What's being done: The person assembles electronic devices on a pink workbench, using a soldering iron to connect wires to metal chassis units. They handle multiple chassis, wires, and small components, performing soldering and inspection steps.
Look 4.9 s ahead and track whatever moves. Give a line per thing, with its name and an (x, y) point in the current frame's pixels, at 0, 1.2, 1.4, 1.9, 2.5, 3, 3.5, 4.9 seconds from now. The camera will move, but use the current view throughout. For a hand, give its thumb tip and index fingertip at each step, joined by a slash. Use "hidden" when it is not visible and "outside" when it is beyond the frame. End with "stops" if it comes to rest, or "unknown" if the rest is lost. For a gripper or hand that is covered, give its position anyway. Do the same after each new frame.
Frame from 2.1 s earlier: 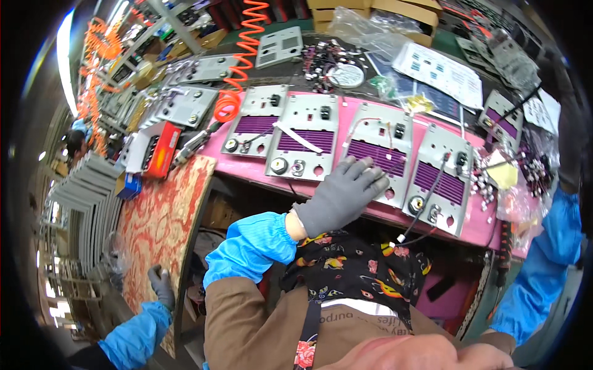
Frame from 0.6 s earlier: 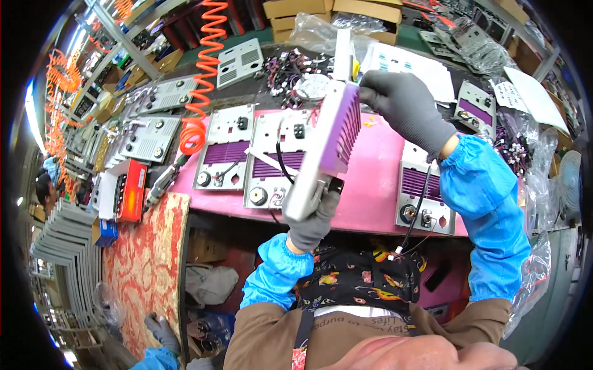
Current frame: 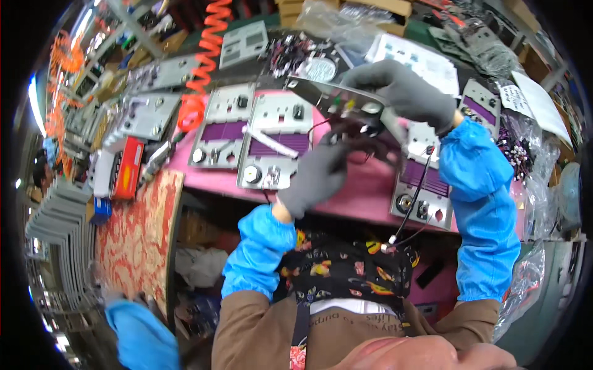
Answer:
grey metal chassis panel with purple grille: (350, 125) (354, 136) (356, 139) (394, 140) (356, 133) (345, 136) (344, 134) (383, 137)
left hand: (341, 168)/(357, 144) (351, 145)/(349, 131) (344, 146)/(339, 130) (377, 136)/(377, 109) (351, 142)/(348, 123) (343, 147)/(342, 132) (343, 149)/(342, 130) (376, 133)/(367, 119)
right hand: (355, 101)/(343, 96) (439, 120)/(429, 107) (453, 127)/(443, 117) (405, 122)/(396, 113) (391, 138)/(373, 116) (382, 140)/(367, 115) (374, 139)/(363, 114) (404, 185)/(400, 120)

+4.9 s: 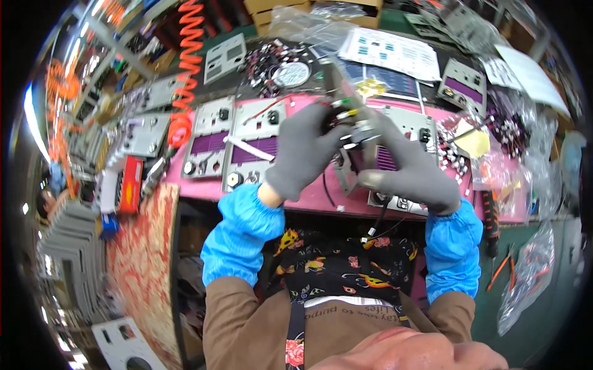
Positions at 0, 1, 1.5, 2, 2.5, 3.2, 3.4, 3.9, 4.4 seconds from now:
grey metal chassis panel with purple grille: (350, 129) (350, 131) (324, 150) (439, 114) stops
black cable with white connector: hidden (329, 137) (314, 166) (313, 155) stops
orange-handled cutting pliers: (505, 268) (505, 268) (505, 268) (505, 268) (505, 268) (505, 268) (505, 268) (505, 272) (561, 212)
left hand: (343, 127)/(335, 114) (346, 148)/(344, 107) (270, 134)/(272, 115) (304, 156)/(302, 135) (307, 147)/(310, 121) (312, 156)/(321, 133) (264, 162)/(272, 146) (489, 110)/(501, 104) (547, 173)/(551, 155)
right hand: (369, 174)/(363, 110) (401, 115)/(387, 105) (363, 115)/(353, 113) (382, 129)/(373, 114) (420, 191)/(416, 174) (545, 147)/(543, 136) (544, 191)/(544, 181) (504, 265)/(510, 263) (568, 206)/(568, 199)

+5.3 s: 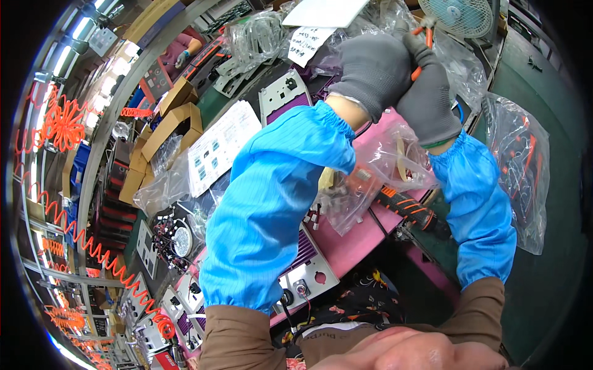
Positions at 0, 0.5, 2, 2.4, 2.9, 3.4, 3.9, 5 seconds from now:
orange-handled cutting pliers: (423, 44) (378, 83) (387, 103) (386, 103) (384, 103) (386, 102) (390, 103) (391, 104)
left hand: (412, 57)/(395, 48) (367, 110)/(355, 94) (368, 103)/(359, 98) stops
right hand: (411, 37)/(391, 31) (400, 96)/(386, 67) (414, 116)/(409, 92) (408, 120)/(409, 91) (406, 117)/(408, 102) (411, 108)/(409, 95) (415, 115)/(409, 96) (415, 112)/(416, 103)

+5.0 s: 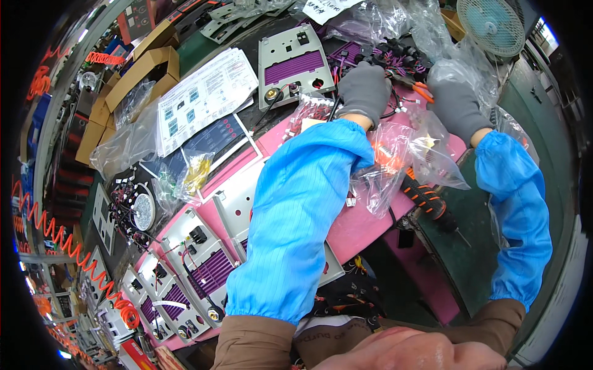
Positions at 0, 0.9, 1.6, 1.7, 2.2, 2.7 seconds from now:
orange-handled cutting pliers: (417, 87) (416, 82) (491, 185) (483, 188) (476, 206) hidden
bundle of purple and black wires: (389, 63) (385, 59) (398, 66) (403, 63) (383, 71) (383, 71)
left hand: (388, 81)/(376, 76) (388, 81)/(374, 76) (395, 73)/(381, 70) (397, 65)/(380, 60) (407, 36)/(386, 24) (314, 167)/(298, 118)
right hand: (434, 102)/(435, 93) (427, 88)/(422, 77) (490, 195)/(497, 180) (483, 200)/(493, 183) (442, 85)/(441, 68) (412, 6)/(408, 1)

